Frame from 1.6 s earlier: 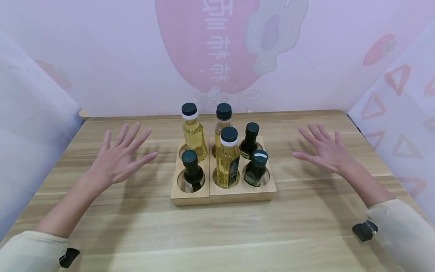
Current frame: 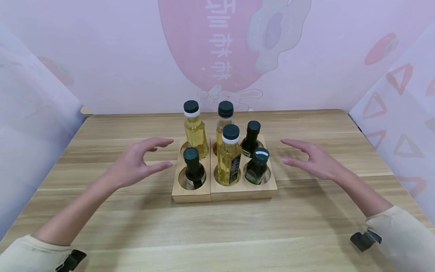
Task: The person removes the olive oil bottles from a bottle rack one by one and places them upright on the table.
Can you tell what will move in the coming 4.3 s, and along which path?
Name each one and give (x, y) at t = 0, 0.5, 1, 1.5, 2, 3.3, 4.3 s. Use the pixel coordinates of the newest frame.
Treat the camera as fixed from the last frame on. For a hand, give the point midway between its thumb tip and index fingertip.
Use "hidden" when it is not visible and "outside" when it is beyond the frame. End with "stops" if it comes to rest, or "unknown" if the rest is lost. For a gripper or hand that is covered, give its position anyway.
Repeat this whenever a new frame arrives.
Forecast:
left hand: (166, 152) (172, 165) (173, 174) stops
right hand: (274, 149) (271, 152) (269, 150) (265, 142) (265, 140) (253, 156) (255, 152)

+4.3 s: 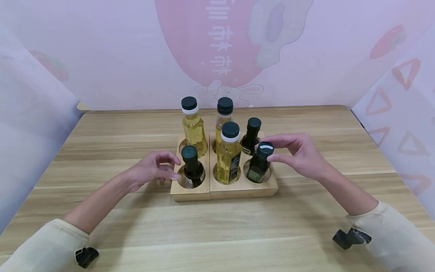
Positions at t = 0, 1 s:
small green olive oil bottle with white-marked cap: (260, 163) (267, 155)
right hand: (256, 150) (266, 135)

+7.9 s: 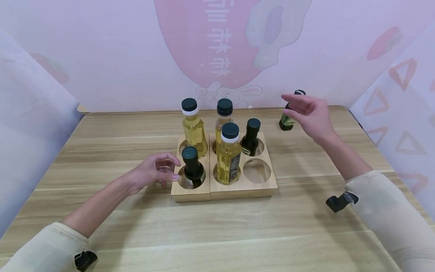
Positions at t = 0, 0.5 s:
right hand: (274, 104) (262, 116)

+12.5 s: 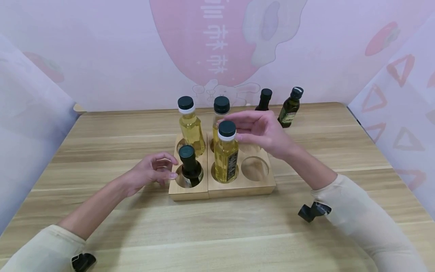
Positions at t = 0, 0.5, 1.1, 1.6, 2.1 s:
right hand: (221, 128) (214, 135) (214, 134) (215, 133) (218, 130)

